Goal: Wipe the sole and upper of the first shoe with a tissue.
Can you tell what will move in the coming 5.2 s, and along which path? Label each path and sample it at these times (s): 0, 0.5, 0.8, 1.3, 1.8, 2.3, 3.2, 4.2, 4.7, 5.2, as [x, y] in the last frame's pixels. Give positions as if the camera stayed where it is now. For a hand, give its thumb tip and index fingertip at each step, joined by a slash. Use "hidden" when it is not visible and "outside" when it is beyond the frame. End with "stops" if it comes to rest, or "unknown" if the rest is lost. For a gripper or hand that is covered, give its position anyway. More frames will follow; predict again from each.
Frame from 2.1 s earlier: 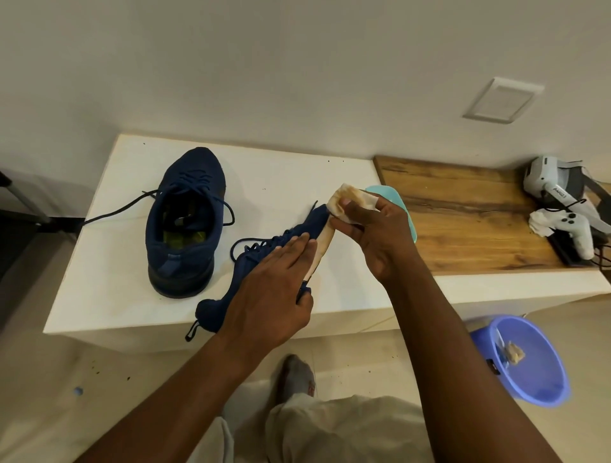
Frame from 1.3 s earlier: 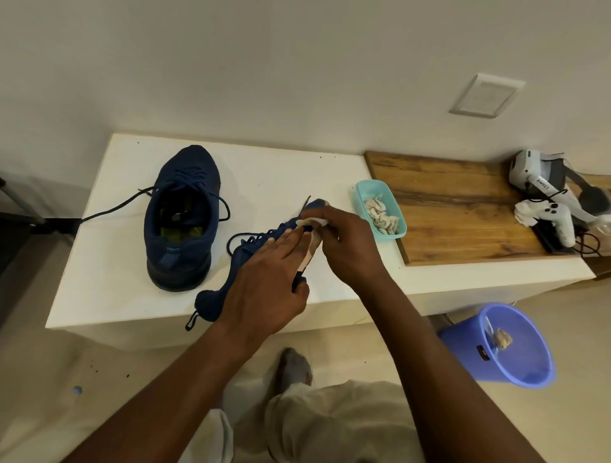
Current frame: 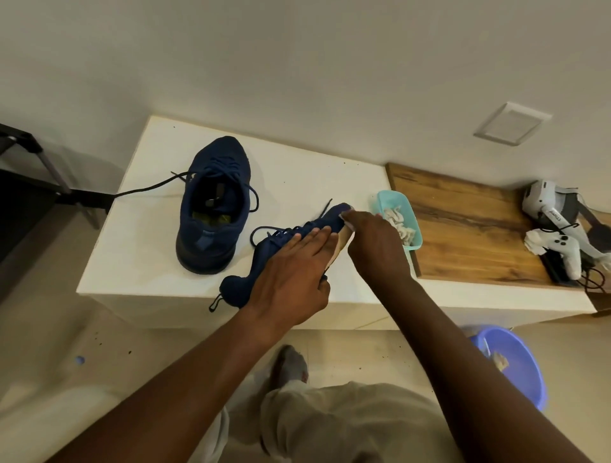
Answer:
crumpled stained white tissue: [347, 220] [361, 202] [345, 227] [355, 208] [343, 213] [345, 217] [340, 234] [346, 223] [335, 240] [349, 222]
right hand: [360, 233]/[345, 213] [372, 205]/[357, 189] [359, 250]/[343, 224] [367, 217]/[352, 201] [350, 222]/[338, 207] [358, 232]/[346, 213] [351, 256]/[343, 224] [350, 227]/[342, 218] [341, 241]/[332, 235] [352, 224]/[342, 220]

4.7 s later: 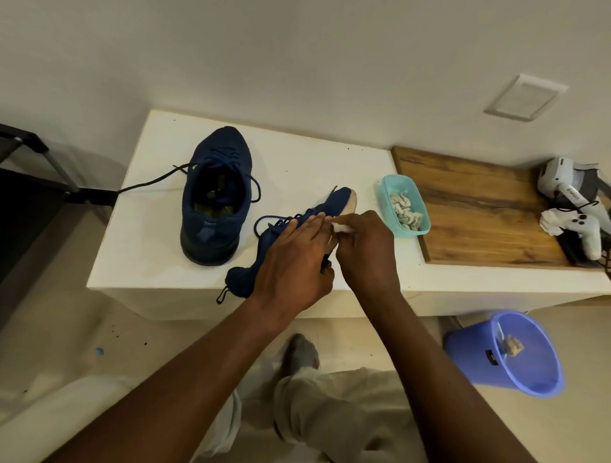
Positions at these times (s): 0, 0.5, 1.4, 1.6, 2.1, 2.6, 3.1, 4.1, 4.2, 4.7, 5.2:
crumpled stained white tissue: [339, 227] [353, 208] [365, 185] [362, 189] [358, 189] [354, 196] [348, 221] [334, 238] [342, 215] [349, 217] [342, 231]
left hand: [327, 263]/[330, 217] [327, 264]/[330, 215] [328, 266]/[330, 219] [327, 266]/[329, 219] [327, 267]/[330, 220] [325, 267]/[327, 222] [327, 268]/[331, 221] [327, 263]/[317, 197] stops
right hand: [345, 227]/[336, 221] [356, 210]/[345, 206] [367, 187]/[362, 187] [363, 190]/[359, 190] [360, 191]/[358, 192] [362, 202]/[349, 200] [353, 224]/[344, 215] [335, 239]/[324, 236] [347, 216]/[335, 213] [353, 220]/[342, 215] [350, 237]/[340, 227]

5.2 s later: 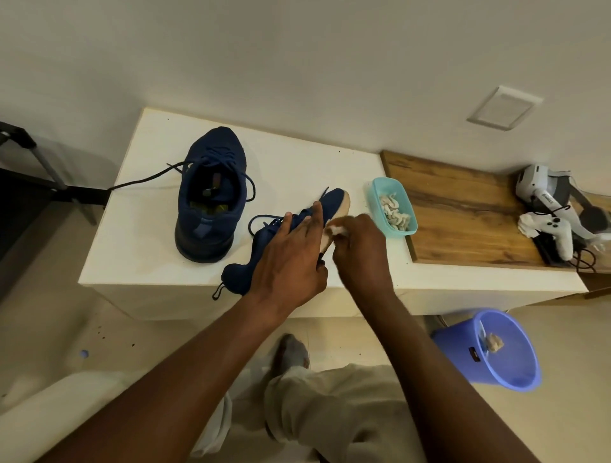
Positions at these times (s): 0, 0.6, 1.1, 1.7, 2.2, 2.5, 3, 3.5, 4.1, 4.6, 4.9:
navy blue sneaker: [285, 242] [287, 241] [286, 241] [289, 242] [288, 241] [289, 249] [292, 252] [309, 255] [335, 272] [322, 254] [309, 251]
crumpled stained white tissue: [335, 229] [352, 205] [348, 193] [356, 188] [348, 177] [345, 199] [349, 213] [377, 221] [383, 235] [356, 247] [348, 231]
left hand: [322, 257]/[316, 197] [323, 258]/[318, 200] [322, 257]/[316, 199] [325, 258]/[319, 198] [326, 254]/[321, 196] [323, 270]/[327, 211] [325, 273]/[331, 217] [340, 289]/[356, 234] [352, 285]/[323, 260] [359, 277]/[317, 222] [326, 251]/[318, 227]
right hand: [343, 234]/[333, 225] [357, 208]/[350, 205] [355, 198]/[345, 197] [359, 193]/[350, 193] [350, 180]/[344, 183] [355, 204]/[343, 201] [358, 217]/[346, 214] [378, 218]/[375, 216] [380, 240]/[375, 234] [350, 247]/[344, 244] [346, 234]/[339, 227]

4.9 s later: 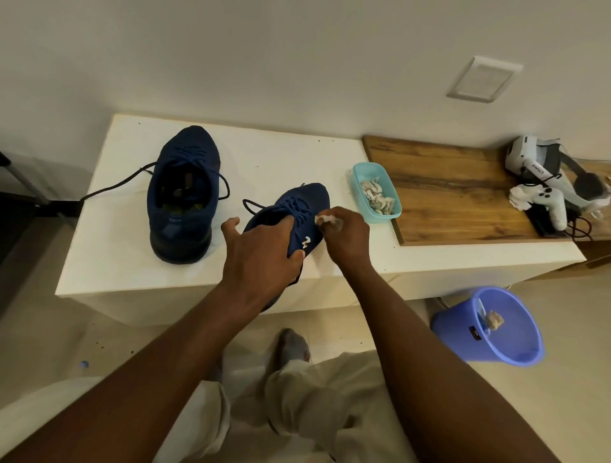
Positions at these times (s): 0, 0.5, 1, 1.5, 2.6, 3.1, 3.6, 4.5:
crumpled stained white tissue: [327, 220] [329, 214] [327, 203] [321, 209] [317, 185] [313, 190] [312, 198] [294, 196]
left hand: [302, 241]/[292, 218] [296, 240]/[291, 234] [299, 242]/[290, 234] [299, 242]/[292, 230] [298, 243]/[294, 221] [298, 244]/[294, 220] [300, 245]/[294, 223] [300, 245]/[300, 221]
right hand: [326, 223]/[317, 217] [332, 219]/[323, 215] [331, 211]/[322, 203] [328, 215]/[318, 208] [324, 188]/[315, 183] [324, 194]/[309, 188] [320, 199]/[304, 197] [303, 201]/[285, 199]

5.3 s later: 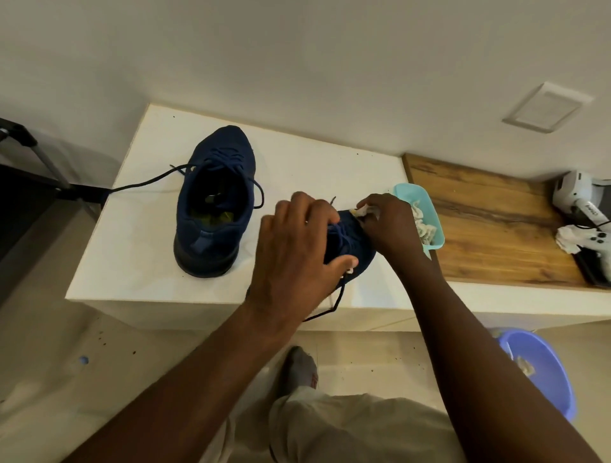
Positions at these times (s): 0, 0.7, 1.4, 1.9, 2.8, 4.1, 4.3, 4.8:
navy blue sneaker: [316, 260] [317, 263] [323, 270] [323, 283] [330, 276] [329, 258] [326, 257] [315, 263]
crumpled stained white tissue: [363, 211] [337, 222] [364, 224] [354, 229] [391, 231] [405, 207] [387, 204] [347, 214]
left hand: [356, 261]/[331, 214] [338, 272]/[340, 262] [346, 303]/[344, 284] [349, 312]/[346, 285] [355, 320]/[359, 268] [336, 310]/[345, 259] [340, 300]/[344, 245] [325, 293]/[341, 240]
right hand: [366, 214]/[360, 209] [353, 229]/[329, 228] [368, 225]/[354, 223] [366, 230]/[340, 224] [400, 242]/[386, 221] [405, 210]/[404, 200] [393, 208]/[377, 195] [356, 217]/[340, 210]

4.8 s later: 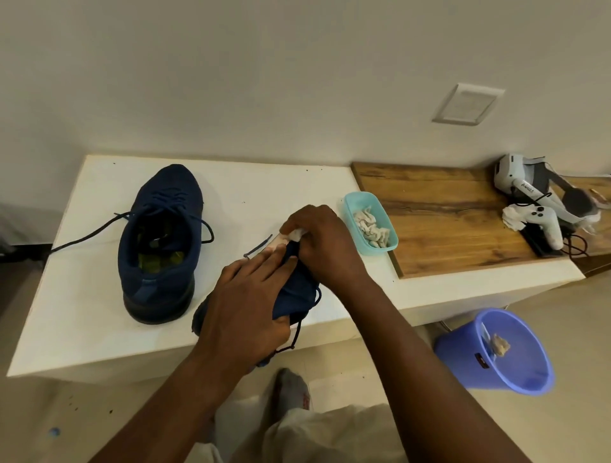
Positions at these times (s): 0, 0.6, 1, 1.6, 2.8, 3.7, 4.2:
crumpled stained white tissue: [293, 235] [344, 223] [339, 221] [316, 228] [307, 221] [322, 234] [310, 234]
left hand: [282, 316]/[291, 261] [281, 315]/[290, 264] [282, 318]/[292, 268] [284, 311]/[292, 264] [290, 312]/[294, 268] [293, 317]/[289, 277] [278, 299]/[260, 283]
right hand: [302, 236]/[285, 232] [350, 229]/[341, 214] [344, 228]/[333, 211] [322, 231]/[308, 216] [319, 225]/[302, 215] [327, 234]/[312, 227] [321, 241]/[304, 229]

